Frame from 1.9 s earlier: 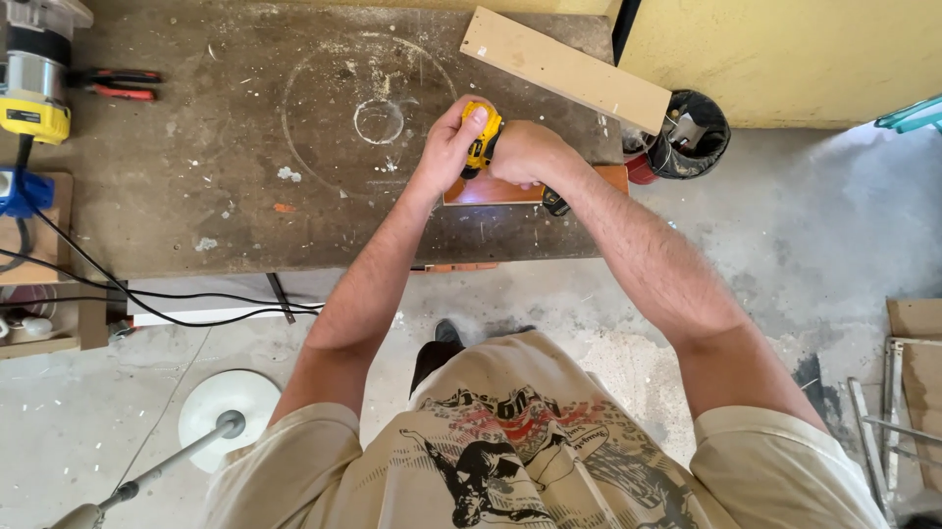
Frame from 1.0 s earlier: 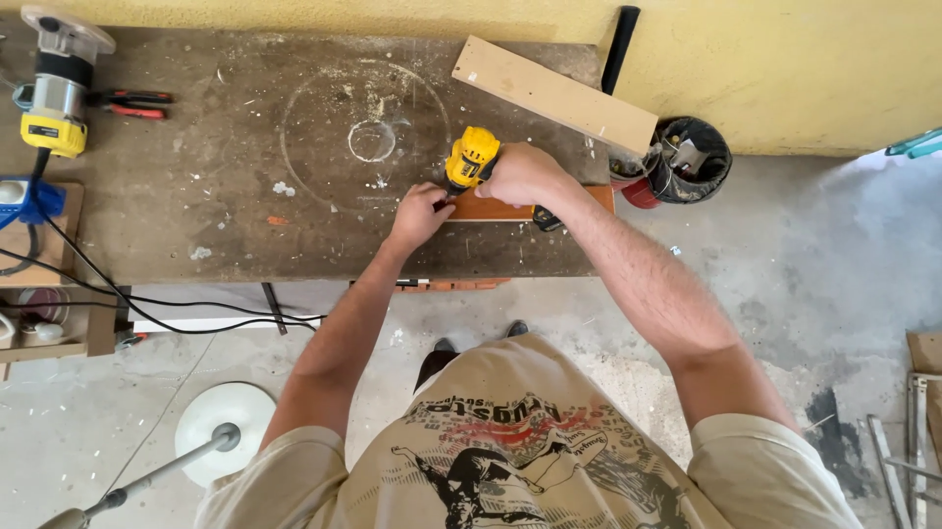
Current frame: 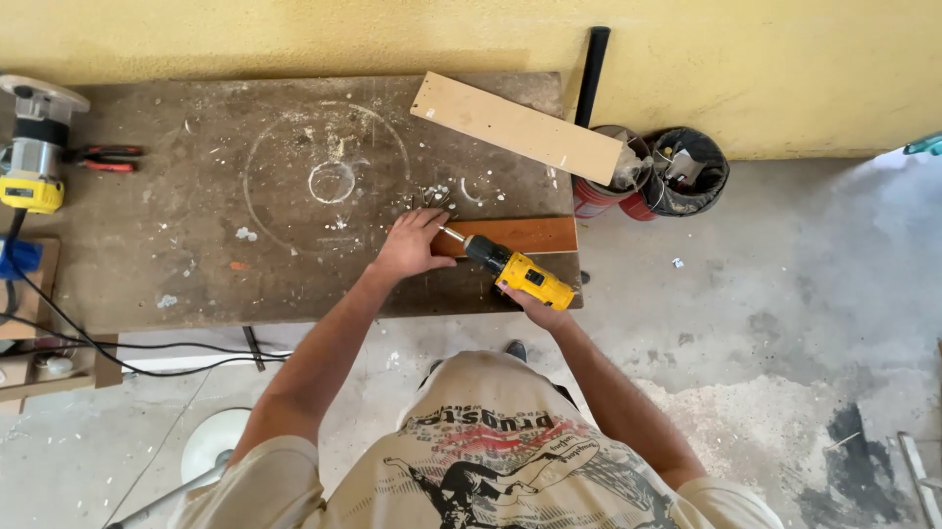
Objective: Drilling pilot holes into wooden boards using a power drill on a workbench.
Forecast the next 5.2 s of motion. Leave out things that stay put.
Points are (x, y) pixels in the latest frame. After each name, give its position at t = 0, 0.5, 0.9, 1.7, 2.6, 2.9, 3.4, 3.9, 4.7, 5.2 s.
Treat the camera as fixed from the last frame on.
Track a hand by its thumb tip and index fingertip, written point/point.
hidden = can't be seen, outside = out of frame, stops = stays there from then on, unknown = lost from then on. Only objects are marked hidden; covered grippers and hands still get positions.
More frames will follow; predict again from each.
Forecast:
yellow cordless drill: (523, 275) (513, 276) (520, 274) (526, 277) (526, 277) (526, 277) (535, 272) (435, 363) outside outside
short orange-brown board: (493, 237) (489, 136) (499, 119) (503, 123) (503, 123) (503, 123) (503, 123) (503, 123) hidden hidden
handful of screws: (430, 195) (430, 195) (430, 195) hidden (438, 194) (425, 221) (338, 316) outside outside outside
left hand: (453, 264)/(448, 217) (460, 163)/(469, 117) (470, 144)/(474, 101) (428, 304)/(430, 303) (413, 200)/(428, 199) (406, 202)/(433, 199) (321, 290)/(336, 291) outside outside outside
right hand: (499, 296)/(511, 292) (499, 288)/(502, 287) (504, 287)/(506, 284) (443, 211)/(414, 207) (459, 201)/(477, 205) (433, 199)/(441, 199) (544, 313)/(546, 270) (433, 370)/(437, 368) outside outside

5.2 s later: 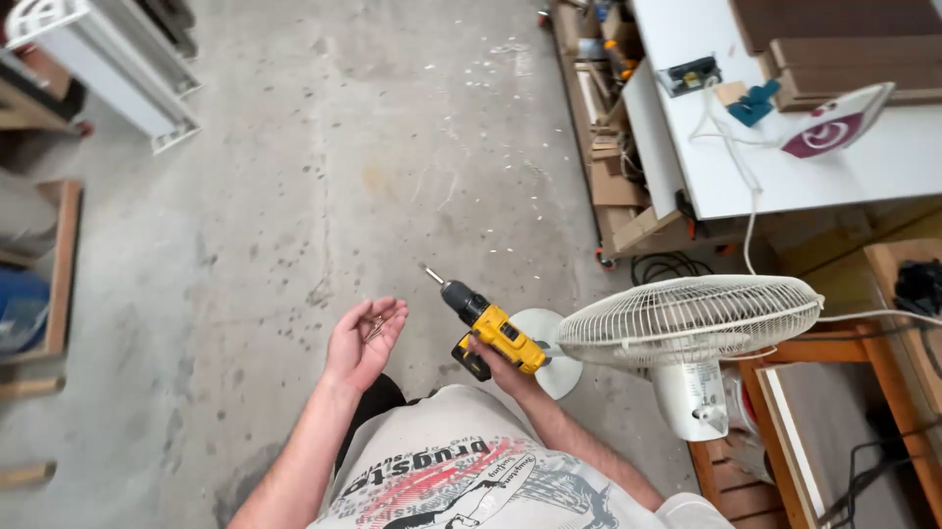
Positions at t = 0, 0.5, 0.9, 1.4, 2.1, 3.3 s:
yellow cordless drill: (493, 332) (537, 135) outside outside hidden hidden
handful of screws: (372, 329) (403, 66) outside outside outside hidden
left hand: (369, 305)/(391, 301) (410, 42)/(430, 42) outside outside outside outside
right hand: (471, 341)/(473, 351) (518, 141)/(511, 149) (666, 13)/(668, 14) outside/(749, 8) outside outside

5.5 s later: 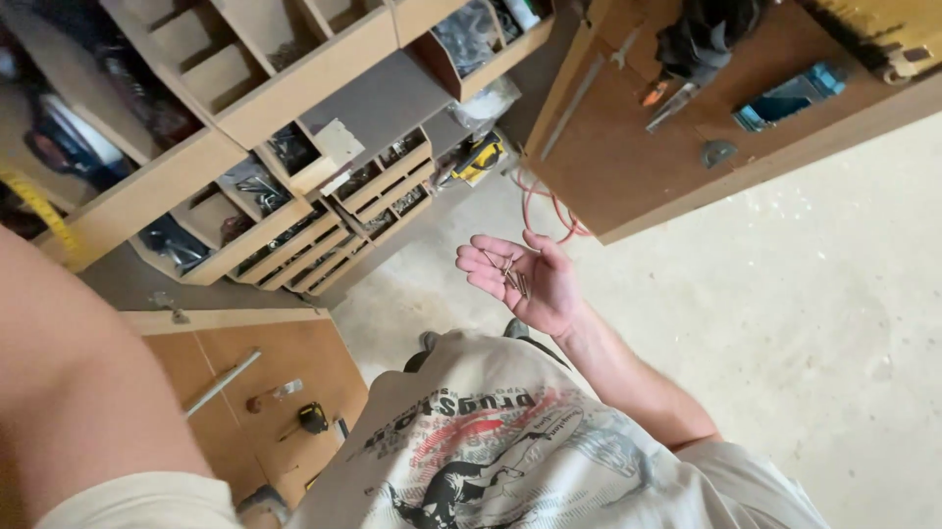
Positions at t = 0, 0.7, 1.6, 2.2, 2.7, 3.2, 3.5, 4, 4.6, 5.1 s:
handful of screws: (514, 276) (551, 286) (511, 279) hidden hidden hidden hidden hidden hidden hidden
left hand: (149, 112)/(133, 93) (524, 263)/(527, 254) (465, 218)/(472, 217) (356, 310)/(366, 317) (380, 298)/(388, 298) (634, 290)/(625, 295) (901, 390)/(907, 355) outside outside outside
right hand: (530, 232)/(475, 239) (565, 239)/(511, 256) (505, 250)/(482, 265) outside unknown

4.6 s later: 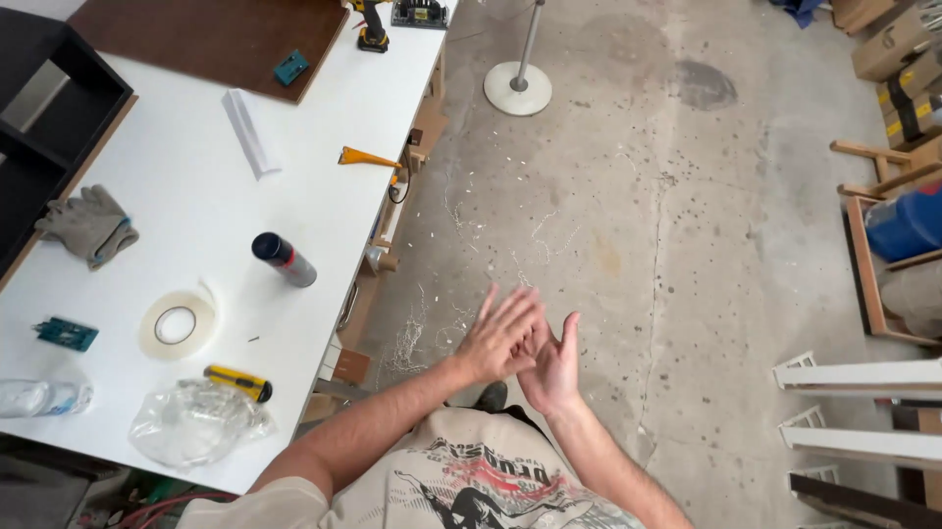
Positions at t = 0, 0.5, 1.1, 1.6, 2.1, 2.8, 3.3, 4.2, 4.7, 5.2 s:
yellow cordless drill: (371, 18) (371, 18) (371, 18) (371, 18) (371, 18) (371, 18) (371, 18) (341, 60) (339, 25) (339, 25)
orange plastic scraper: (367, 157) (367, 157) (367, 157) (367, 157) (370, 142) (319, 170) (329, 124) stops
black rectangular edge trimmer: (419, 13) (419, 13) (419, 13) (419, 13) (426, 1) outside outside stops
left hand: (536, 364)/(540, 306) (501, 120)/(526, 130) (442, 63)/(450, 71) (447, 16)/(454, 25) (392, 134)/(385, 141) (327, 177)/(317, 184) outside/(357, 8) (320, 34)/(316, 55) outside outside
right hand: (579, 320)/(521, 302) (517, 170)/(518, 133) outside outside outside (434, 2)/outside outside outside outside outside/(357, 9)

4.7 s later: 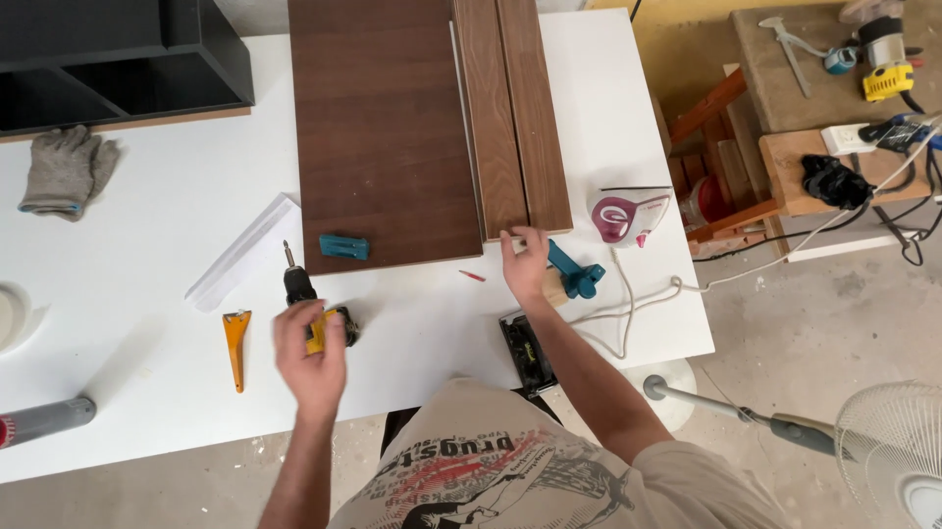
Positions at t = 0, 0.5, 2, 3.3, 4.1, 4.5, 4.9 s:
long walnut-brown plank: (490, 115) (489, 126) (406, 166) (407, 174) hidden hidden hidden
long walnut-brown plank: hidden hidden (495, 115) (488, 131) (408, 176) stops
left hand: (335, 313)/(325, 302) (475, 246)/(471, 244) (425, 213)/(381, 212) (479, 145)/(477, 161) (443, 206)/(387, 197) (432, 222)/(383, 206) (432, 219)/(378, 202)
right hand: (504, 232)/(512, 230) (505, 226)/(499, 245) (473, 282)/(472, 282) (496, 263)/(510, 244) (454, 332)/(459, 312) (507, 287)/(511, 282) (606, 268)/(625, 268)

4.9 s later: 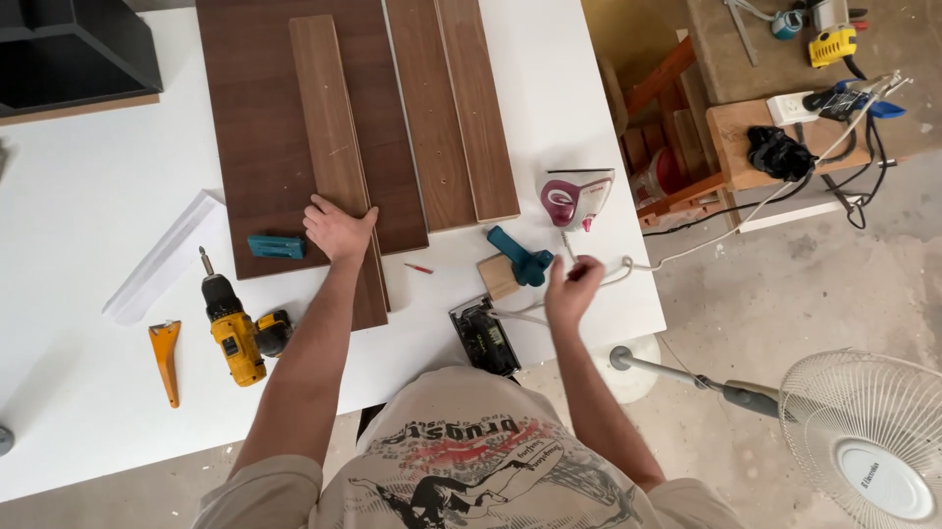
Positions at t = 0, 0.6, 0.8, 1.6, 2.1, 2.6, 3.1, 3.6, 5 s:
purple and white clothes iron: (574, 200) (610, 182) stops
long walnut-brown plank: (430, 106) (430, 106) (430, 106) (420, 118) (428, 134) (133, 372) (252, 481) (225, 434) (236, 409)
long walnut-brown plank: hidden hidden hidden hidden (421, 143) (421, 143) (421, 143) (421, 143) (426, 115)
left hand: (375, 212)/(314, 197) (386, 217)/(336, 195) (409, 251)/(384, 232) (411, 333)/(408, 327) (384, 204)/(386, 190) (130, 370)/(124, 357) (208, 474)/(218, 478) (214, 420)/(245, 434) (396, 336)/(383, 355)
right hand: (554, 256)/(573, 255) (594, 211)/(610, 210) (592, 227)/(609, 227) (459, 220)/(460, 238) (508, 258)/(492, 256) (464, 300)/(465, 282) (412, 379)/(442, 370) (384, 418)/(413, 366) (433, 219)/(455, 194)

